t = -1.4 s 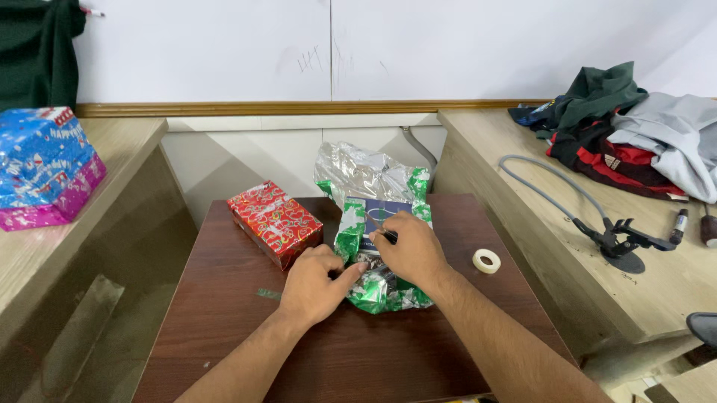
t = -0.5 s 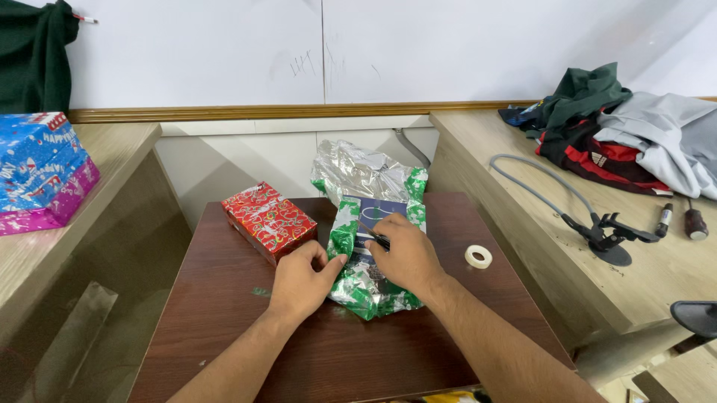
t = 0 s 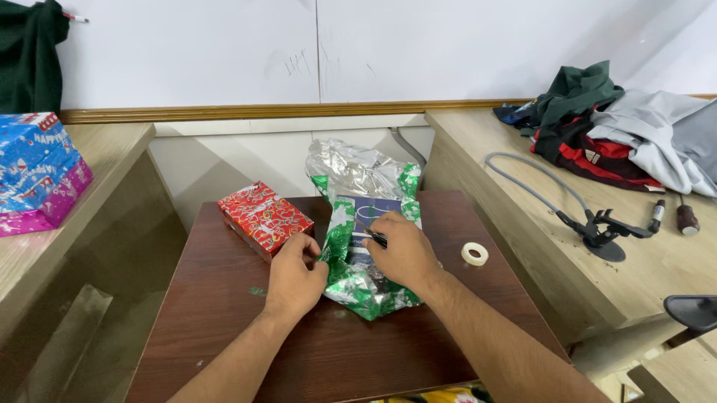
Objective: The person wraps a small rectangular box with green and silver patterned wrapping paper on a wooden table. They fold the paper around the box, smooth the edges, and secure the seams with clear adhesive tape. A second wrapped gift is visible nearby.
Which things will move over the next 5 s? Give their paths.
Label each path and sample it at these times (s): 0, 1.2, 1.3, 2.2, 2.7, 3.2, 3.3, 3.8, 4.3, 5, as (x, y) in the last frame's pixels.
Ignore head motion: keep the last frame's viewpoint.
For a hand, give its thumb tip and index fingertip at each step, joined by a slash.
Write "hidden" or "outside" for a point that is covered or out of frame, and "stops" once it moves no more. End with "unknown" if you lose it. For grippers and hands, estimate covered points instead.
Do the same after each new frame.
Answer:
dark blue box: (371, 222) (370, 225) (370, 226) (365, 225) (363, 224) (366, 225) (364, 225) (355, 228) stops
green and silver wrapping paper: (365, 229) (363, 235) (364, 236) (358, 234) (358, 233) (357, 237) (355, 238) (352, 239) stops
left hand: (320, 264)/(314, 254) (335, 264)/(322, 245) (332, 260)/(321, 247) (326, 259)/(317, 248) (343, 260)/(329, 237) (334, 243)/(331, 238) (330, 240)/(325, 235) (315, 235)/(304, 230) (325, 231)/(316, 227) (305, 230)/(300, 227)

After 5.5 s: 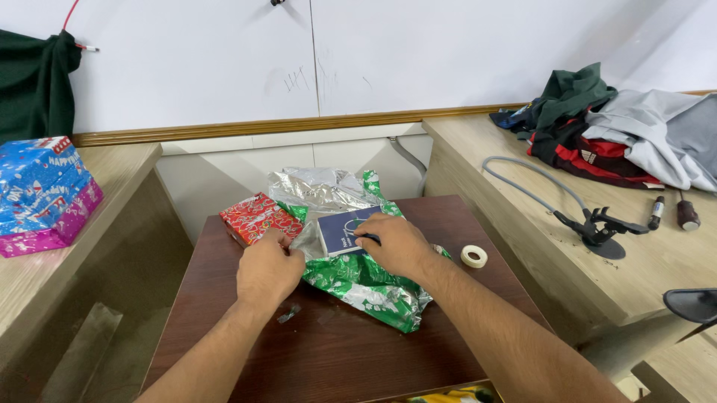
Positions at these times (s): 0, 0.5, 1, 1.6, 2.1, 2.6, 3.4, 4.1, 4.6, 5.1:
small black and silver cutter: (370, 237) (380, 236) (412, 230) (411, 240) (413, 239) (411, 235) (403, 248) (409, 248) stops
left hand: (295, 252)/(286, 245) (329, 269)/(322, 248) (297, 294)/(306, 289) (333, 251)/(346, 254) (357, 280)/(360, 237) (358, 291)/(362, 246) (359, 292)/(365, 248) (363, 290)/(366, 247) (331, 274)/(367, 246) (349, 279)/(368, 245)
right hand: (360, 242)/(358, 236) (367, 243)/(363, 231) (398, 242)/(406, 225) (404, 247)/(406, 240) (401, 244)/(405, 241) (400, 239)/(404, 233) (399, 250)/(397, 244) (401, 250)/(398, 248) (402, 247)/(398, 241) (401, 245)/(398, 242)

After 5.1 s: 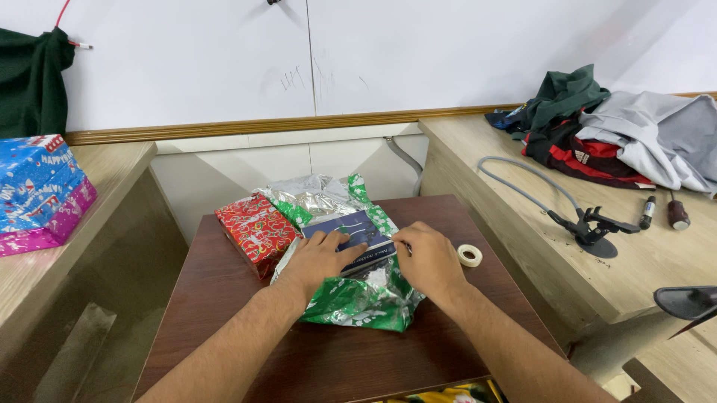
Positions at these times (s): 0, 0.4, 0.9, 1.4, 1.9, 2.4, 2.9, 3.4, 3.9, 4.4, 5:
right hand: (398, 244)/(395, 241) (393, 242)/(390, 242) (393, 238)/(391, 234) (394, 246)/(389, 242) (393, 241)/(390, 239) (393, 238)/(392, 237) (385, 245)/(382, 240) (386, 247)/(380, 240) (389, 235)/(387, 245) (387, 250)/(383, 245) (388, 235)/(382, 243)

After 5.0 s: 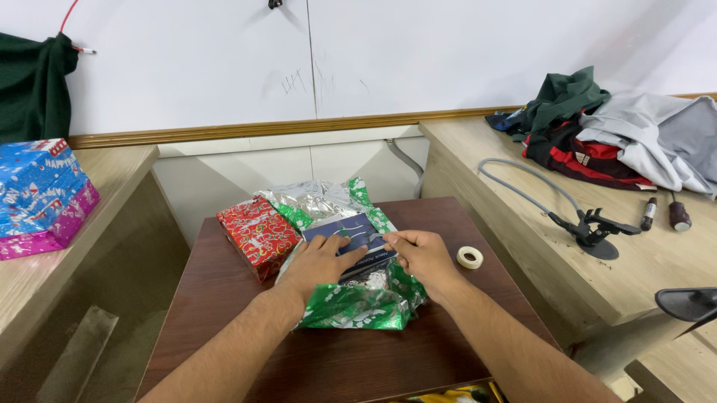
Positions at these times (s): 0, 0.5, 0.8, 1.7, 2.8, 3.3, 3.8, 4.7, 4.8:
small black and silver cutter: hidden hidden (393, 249) (393, 245) hidden hidden hidden (422, 245) (422, 245)
strip of clear tape: hidden hidden hidden hidden hidden hidden (390, 226) (405, 231) (406, 232)
left hand: (348, 284)/(363, 250) (352, 288)/(362, 249) (352, 293)/(361, 249) (353, 287)/(360, 247) (352, 293)/(364, 253) (354, 295)/(362, 257) (383, 294)/(384, 225) (375, 300)/(382, 228) (375, 299)/(385, 231)
right hand: (389, 237)/(383, 245) (380, 251)/(375, 245) (380, 252)/(378, 244) (376, 252)/(372, 249) (402, 216)/(402, 209) (378, 239)/(386, 214) (386, 242)/(387, 220) (405, 229)/(410, 220) (407, 228)/(413, 219)

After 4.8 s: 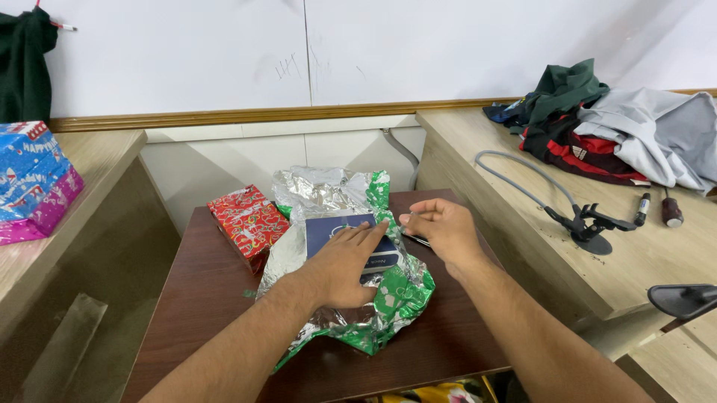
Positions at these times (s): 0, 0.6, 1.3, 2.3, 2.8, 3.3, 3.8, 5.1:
strip of clear tape: (403, 224) (416, 221) (452, 217) (444, 232) (450, 224) (449, 224) hidden hidden
left hand: (371, 292)/(382, 223) (373, 289)/(384, 227) (370, 292)/(383, 233) (370, 293)/(383, 234) (370, 293)/(383, 234) (370, 294)/(382, 233) (379, 267)/(380, 225) (339, 283)/(331, 220)
right hand: (405, 220)/(411, 211) (421, 212)/(430, 205) (450, 206)/(454, 209) (461, 232)/(450, 212) (439, 235)/(462, 207) (439, 234)/(468, 217) (442, 217)/(458, 200) (392, 238)/(394, 218)

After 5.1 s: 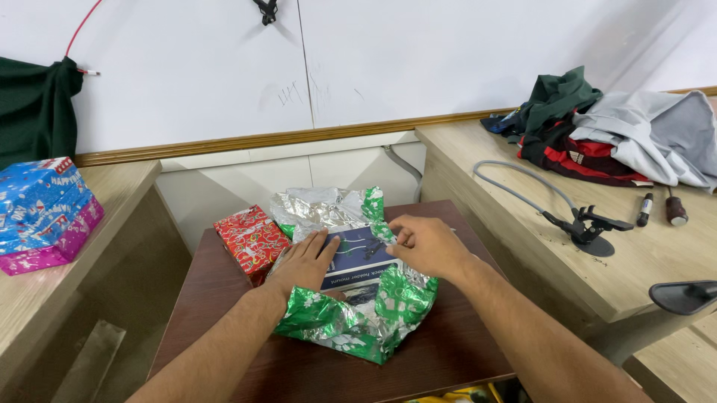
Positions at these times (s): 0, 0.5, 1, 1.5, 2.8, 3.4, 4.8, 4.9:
small black and silver cutter: hidden hidden (417, 250) (419, 231) (396, 265) hidden (387, 251) (387, 251)
left hand: (343, 300)/(333, 238) (343, 300)/(334, 237) (346, 300)/(335, 237) (347, 300)/(335, 238) (354, 258)/(356, 236) (364, 261)/(358, 233) stops
right hand: (391, 253)/(393, 233) (382, 239)/(387, 240) (432, 246)/(423, 246) (427, 237)/(431, 231) (386, 270)/(383, 254) (398, 269)/(393, 251) (383, 258)/(381, 245) (386, 257)/(383, 245)

